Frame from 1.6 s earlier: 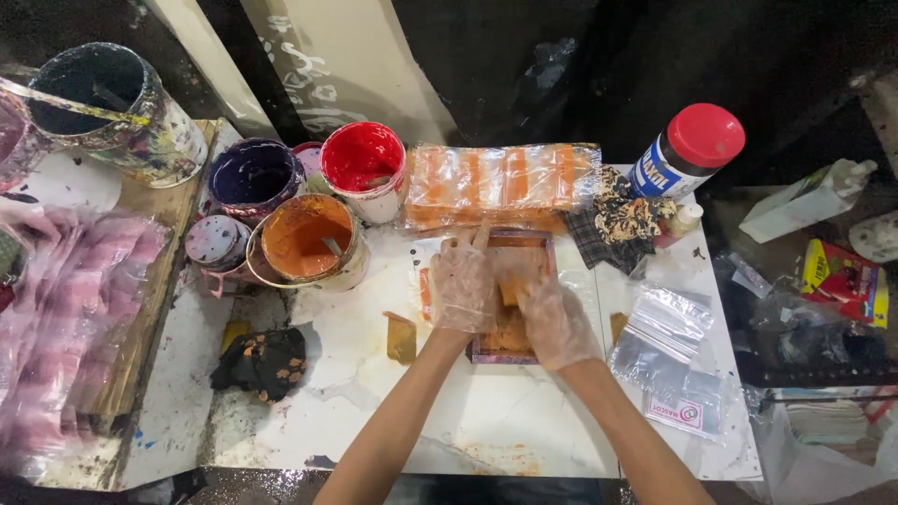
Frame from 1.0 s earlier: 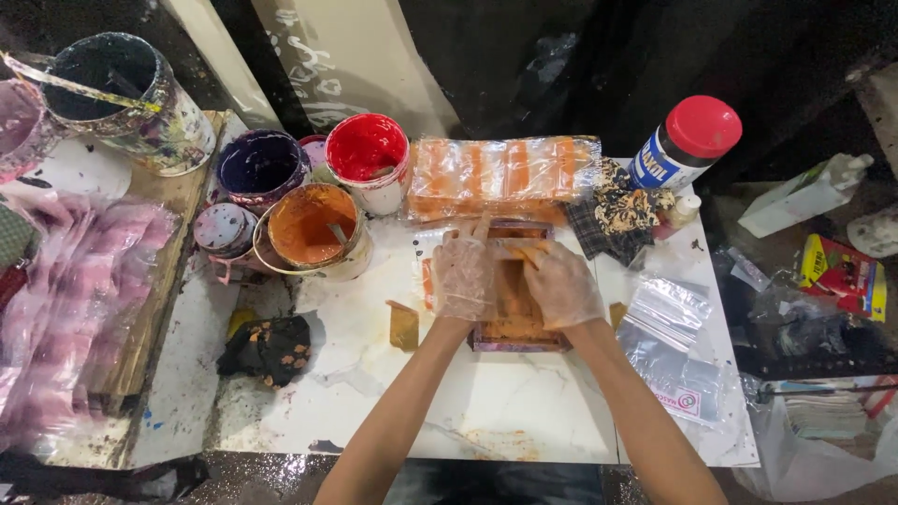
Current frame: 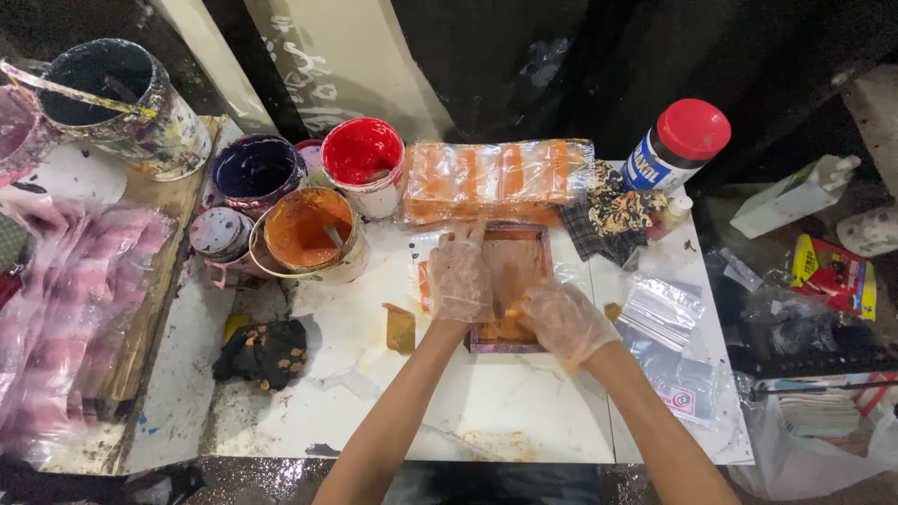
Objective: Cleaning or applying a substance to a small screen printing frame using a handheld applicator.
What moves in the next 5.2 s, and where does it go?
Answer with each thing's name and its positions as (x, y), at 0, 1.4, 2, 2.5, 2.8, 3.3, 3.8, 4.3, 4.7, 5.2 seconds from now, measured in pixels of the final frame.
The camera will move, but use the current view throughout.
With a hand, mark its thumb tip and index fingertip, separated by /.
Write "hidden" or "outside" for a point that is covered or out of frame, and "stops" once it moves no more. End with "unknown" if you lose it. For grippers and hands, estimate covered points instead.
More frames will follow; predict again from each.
small orange squeegee: (521, 311) (513, 268) (514, 320) (526, 247) (525, 267) (519, 264) (510, 300) (513, 265) (509, 289) (522, 287)
left hand: (472, 259)/(485, 219) (485, 256)/(490, 222) (473, 259)/(486, 221) (481, 258)/(487, 222) (489, 268)/(487, 220) (482, 258)/(484, 223) (471, 259)/(487, 219) (492, 269)/(480, 224) (484, 267)/(480, 216) (469, 261)/(477, 227)
right hand: (522, 315)/(530, 320) (530, 272)/(523, 284) (534, 341)/(525, 328) (529, 262)/(530, 265) (534, 283)/(537, 287) (506, 273)/(517, 277) (522, 316)/(523, 323) (511, 270)/(515, 258) (522, 307)/(523, 311) (522, 301)/(529, 308)

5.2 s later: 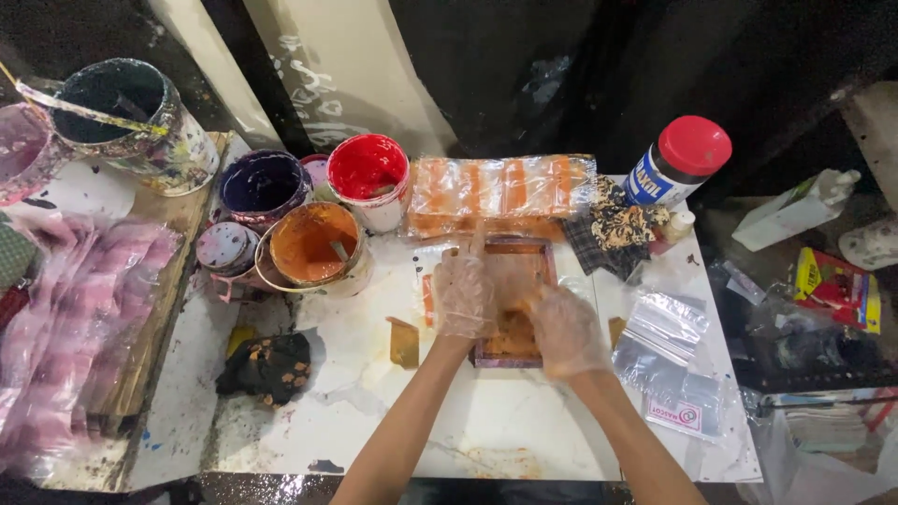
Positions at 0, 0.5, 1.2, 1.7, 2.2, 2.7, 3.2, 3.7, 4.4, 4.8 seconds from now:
small orange squeegee: (528, 302) (514, 316) (512, 266) (523, 300) (517, 310) (514, 258) (515, 325) (512, 275) (514, 261) (519, 322)
right hand: (528, 315)/(535, 322) (530, 334)/(526, 331) (529, 279)/(529, 286) (531, 305)/(537, 308) (532, 330)/(527, 335) (518, 266)/(517, 270) (525, 343)/(529, 361) (519, 281)/(522, 290) (530, 268)/(523, 278) (535, 332)/(527, 340)

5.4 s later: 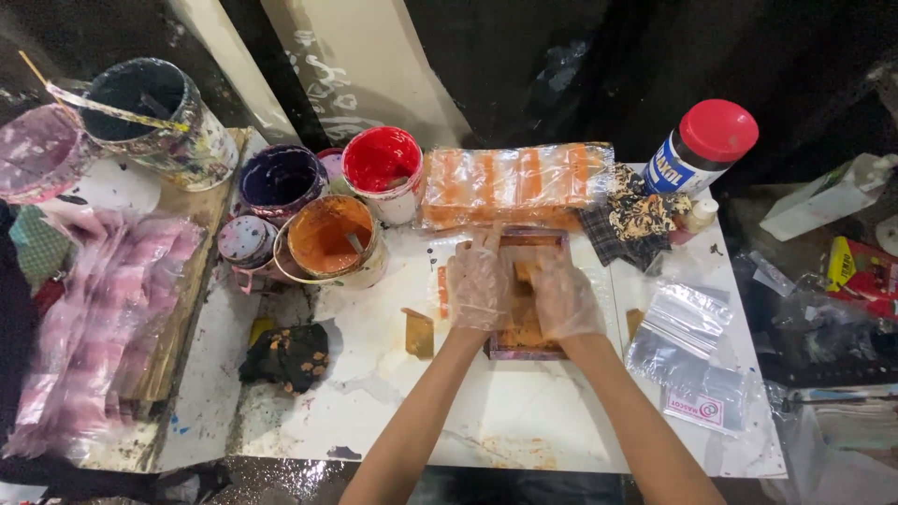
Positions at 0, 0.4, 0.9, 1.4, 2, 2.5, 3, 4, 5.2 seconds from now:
small orange squeegee: (528, 271) (538, 323) (528, 275) (534, 270) (540, 320) (527, 247) (533, 291) (538, 289) (537, 257)
right hand: (536, 282)/(536, 289) (552, 340)/(546, 338) (542, 289)/(538, 297) (540, 276)/(547, 280) (559, 344)/(539, 319) (530, 250)/(527, 253) (532, 267)/(528, 264) (532, 294)/(533, 303) (537, 270)/(539, 264)

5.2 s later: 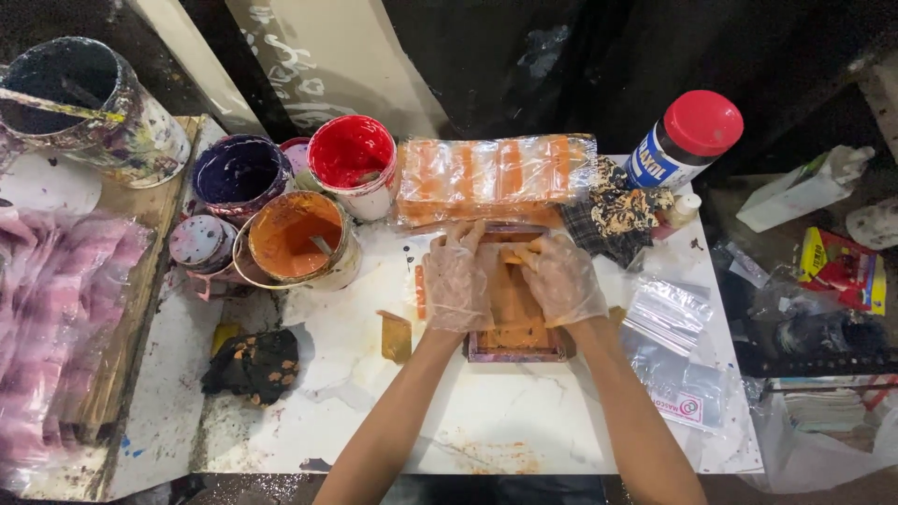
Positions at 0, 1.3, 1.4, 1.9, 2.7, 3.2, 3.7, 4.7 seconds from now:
small orange squeegee: (518, 255) (505, 287) (506, 315) (516, 265) (528, 293) (504, 289) (519, 264) (515, 242)
left hand: (469, 264)/(487, 228) (471, 263)/(484, 226) (465, 260)/(481, 227) (471, 267)/(489, 229) (462, 262)/(482, 225) (469, 257)/(481, 224) (465, 259)/(480, 218) (405, 248)/(408, 244)
right hand: (518, 268)/(520, 262) (515, 304)/(513, 308) (519, 343)/(508, 333) (520, 281)/(517, 274) (523, 303)/(534, 296) (519, 304)/(517, 301) (521, 284)/(523, 261) (534, 277)/(551, 295)

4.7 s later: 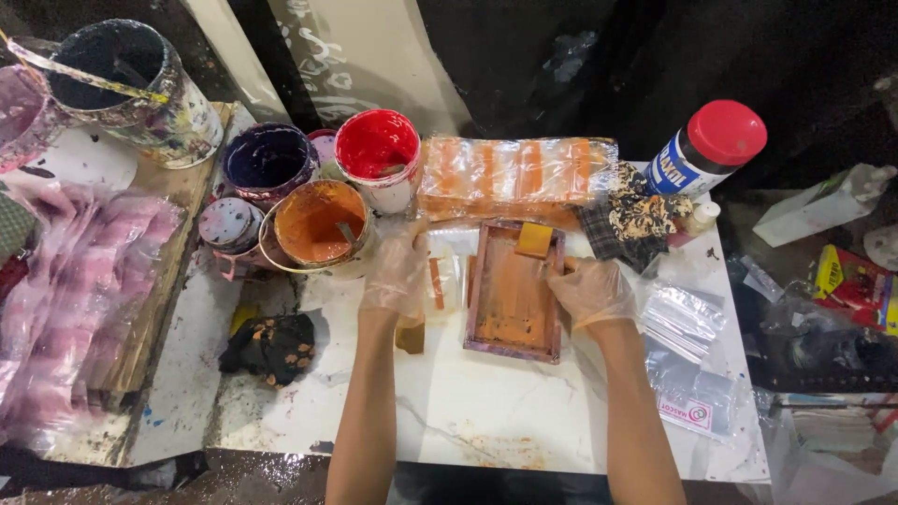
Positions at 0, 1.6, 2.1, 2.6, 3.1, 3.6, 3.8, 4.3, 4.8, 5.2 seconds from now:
small orange squeegee: (535, 240) (581, 225) (571, 233) (566, 229) (581, 229) (624, 183) (616, 195) (563, 236) (566, 235) (582, 226)
small wooden screen printing frame: (516, 290) (567, 278) (561, 287) (556, 281) (574, 283) (616, 250) (608, 258) (553, 291) (557, 287) (571, 282)
clear plastic bag strip with thin orange stripes: (455, 272) (488, 270) (483, 266) (484, 264) (480, 267) (492, 260) (493, 262) (488, 269) (481, 263) (480, 265)
left hand: (426, 239)/(429, 236) (409, 264)/(407, 257) (430, 239)/(418, 236) (433, 238)/(414, 226) (412, 276)/(390, 246) (526, 274)/(520, 256) (530, 293)/(536, 250) (466, 242)/(452, 239) (429, 250)/(424, 243) (440, 247)/(434, 236)
right hand: (552, 275)/(568, 294) (598, 261)/(598, 259) (595, 263)/(594, 260) (591, 248)/(589, 259) (602, 258)/(603, 257) (645, 218)/(647, 214) (637, 233)/(639, 226) (586, 266)/(585, 269) (592, 258)/(592, 269) (604, 259)/(606, 261)

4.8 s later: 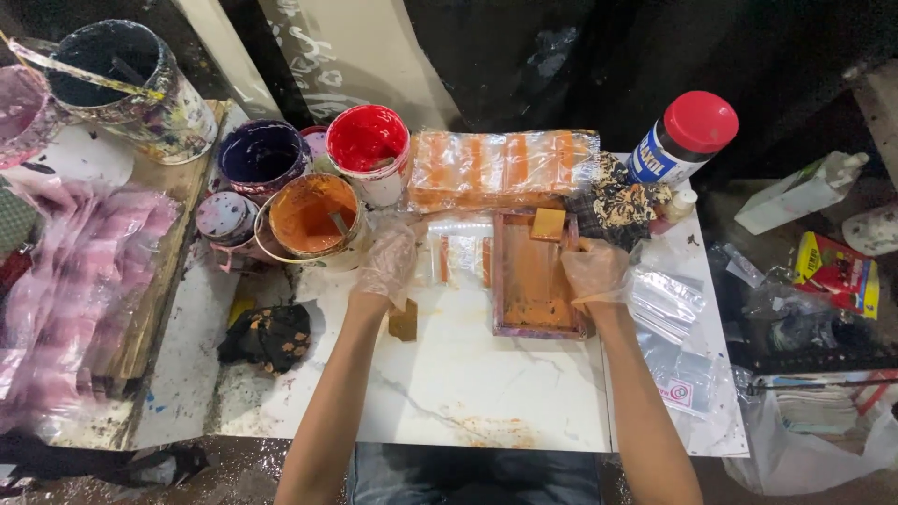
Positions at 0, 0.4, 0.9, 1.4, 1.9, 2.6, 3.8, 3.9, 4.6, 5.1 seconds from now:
small orange squeegee: (549, 224) (563, 215) (576, 197) (570, 183) (571, 194) (578, 198) (588, 204) (591, 206) (545, 231) (542, 228)
small wooden screen printing frame: (539, 274) (552, 267) (565, 253) (562, 240) (562, 251) (566, 254) (577, 259) (576, 262) (534, 280) (531, 278)
left hand: (417, 242)/(412, 236) (426, 238)/(420, 227) (428, 226)/(414, 223) (522, 301)/(519, 296) (429, 279)/(423, 262) (409, 297)/(395, 294) (519, 281)/(515, 256) (520, 261)/(519, 243) (465, 238)/(475, 224) (463, 245)/(473, 230)
right hand: (574, 247)/(574, 257) (584, 247)/(586, 248) (593, 231)/(596, 225) (595, 218)/(595, 210) (596, 228)/(595, 221) (599, 231)/(600, 224) (612, 236)/(612, 228) (612, 237)/(613, 228) (569, 247)/(567, 259) (567, 249)/(567, 260)

